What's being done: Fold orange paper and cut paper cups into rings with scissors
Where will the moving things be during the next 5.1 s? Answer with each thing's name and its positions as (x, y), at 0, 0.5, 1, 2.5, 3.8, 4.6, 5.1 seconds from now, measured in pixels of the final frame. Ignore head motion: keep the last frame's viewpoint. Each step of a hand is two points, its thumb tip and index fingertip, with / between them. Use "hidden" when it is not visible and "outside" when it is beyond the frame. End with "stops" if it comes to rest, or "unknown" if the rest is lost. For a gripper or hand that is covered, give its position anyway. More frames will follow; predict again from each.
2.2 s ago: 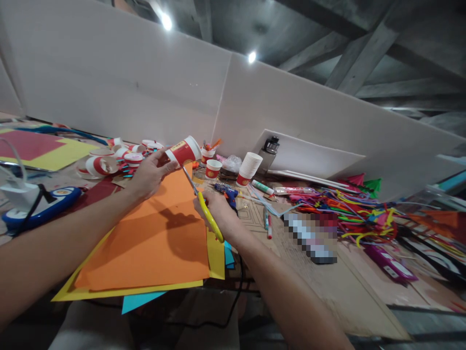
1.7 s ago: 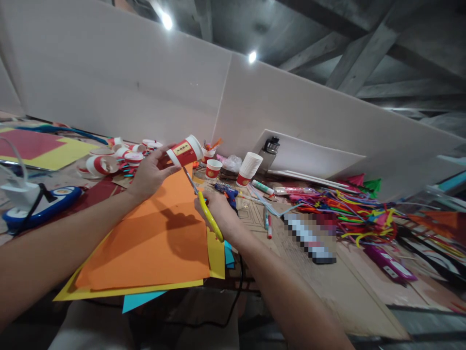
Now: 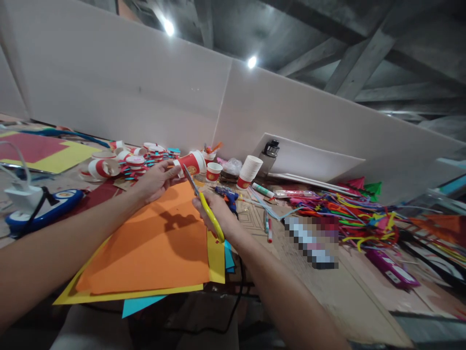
red and white paper cup: (191, 164) (189, 168) (185, 174) (189, 175) stops
left hand: (183, 165)/(182, 165) (169, 159)/(177, 167) (180, 189)/(179, 182) (175, 172)/(182, 175) stops
right hand: (193, 201)/(197, 207) (193, 206)/(198, 213) (193, 208)/(197, 216) (194, 208)/(201, 216) stops

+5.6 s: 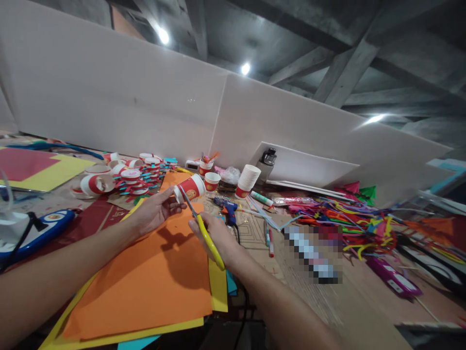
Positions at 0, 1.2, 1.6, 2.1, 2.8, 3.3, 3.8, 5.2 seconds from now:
left hand: (174, 189)/(182, 191) (175, 189)/(183, 193) (176, 189)/(183, 193) (176, 188)/(182, 191) (175, 187)/(180, 187) (175, 186)/(178, 182) (173, 184)/(176, 183) (182, 192)/(188, 180)

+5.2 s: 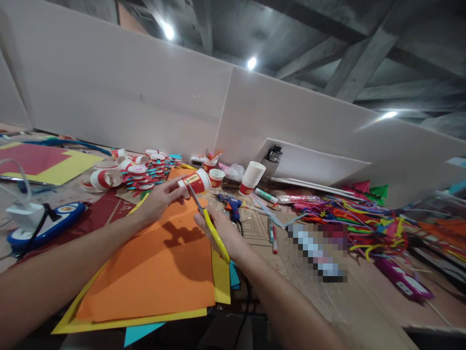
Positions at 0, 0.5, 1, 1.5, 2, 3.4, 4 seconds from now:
left hand: (186, 187)/(193, 176) (187, 189)/(193, 177) (188, 189)/(193, 179) (186, 185)/(190, 189) (184, 183)/(189, 190) (189, 189)/(193, 184) (190, 192)/(193, 181)

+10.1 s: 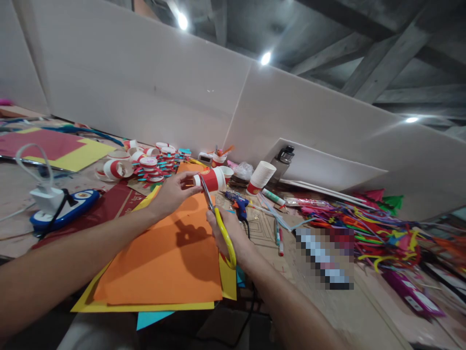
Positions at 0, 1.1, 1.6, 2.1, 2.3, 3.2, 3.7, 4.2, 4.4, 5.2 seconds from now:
yellow-handled scissors: (216, 213) (216, 211) (219, 210) (223, 207) (224, 207) (225, 205) (224, 206) (231, 203) stops
red and white paper cup: (210, 180) (209, 181) (187, 182) (187, 185) (185, 187) (173, 182) (186, 177) (203, 212) (204, 214) (205, 203)
left hand: (204, 187)/(202, 175) (202, 186)/(201, 179) (190, 178)/(192, 177) (184, 173)/(196, 180) (184, 173)/(196, 184) (171, 162)/(186, 176) (183, 170)/(192, 166) (203, 209)/(211, 204) (206, 212)/(213, 208) (203, 206)/(210, 194)
right hand: (207, 211)/(211, 223) (207, 211)/(211, 222) (210, 208)/(210, 218) (212, 207)/(214, 210) (216, 206)/(216, 207) (217, 205)/(220, 210) (214, 207)/(217, 206) (209, 212)/(221, 195) (212, 211)/(220, 196) (214, 207)/(222, 196)

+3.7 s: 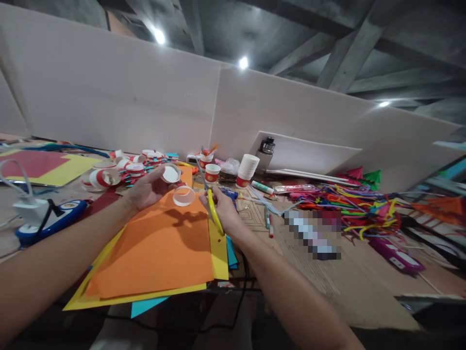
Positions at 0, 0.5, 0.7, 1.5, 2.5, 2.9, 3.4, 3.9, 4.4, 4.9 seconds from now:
yellow-handled scissors: (210, 196) (216, 192) (217, 191) (219, 191) (220, 190) (214, 194) (215, 193) (219, 191) (216, 191) (213, 193)
red and white paper cup: (171, 174) (189, 203) (191, 205) (191, 194) (192, 190) (192, 196) (195, 200) (191, 184) (191, 169) (191, 175)
left hand: (167, 167)/(175, 164) (189, 200)/(198, 195) (191, 201)/(199, 198) (188, 197)/(195, 186) (191, 199)/(197, 181) (190, 198)/(199, 189) (193, 205)/(202, 191) (190, 190)/(197, 177) (195, 179)/(192, 158) (194, 184)/(191, 165)
right hand: (201, 198)/(204, 198) (196, 202)/(207, 186) (198, 200)/(205, 187) (200, 197)/(208, 187) (205, 194)/(211, 184) (201, 199)/(205, 186) (200, 196)/(205, 184) (206, 192)/(210, 184) (208, 192)/(211, 185) (205, 194)/(209, 187)

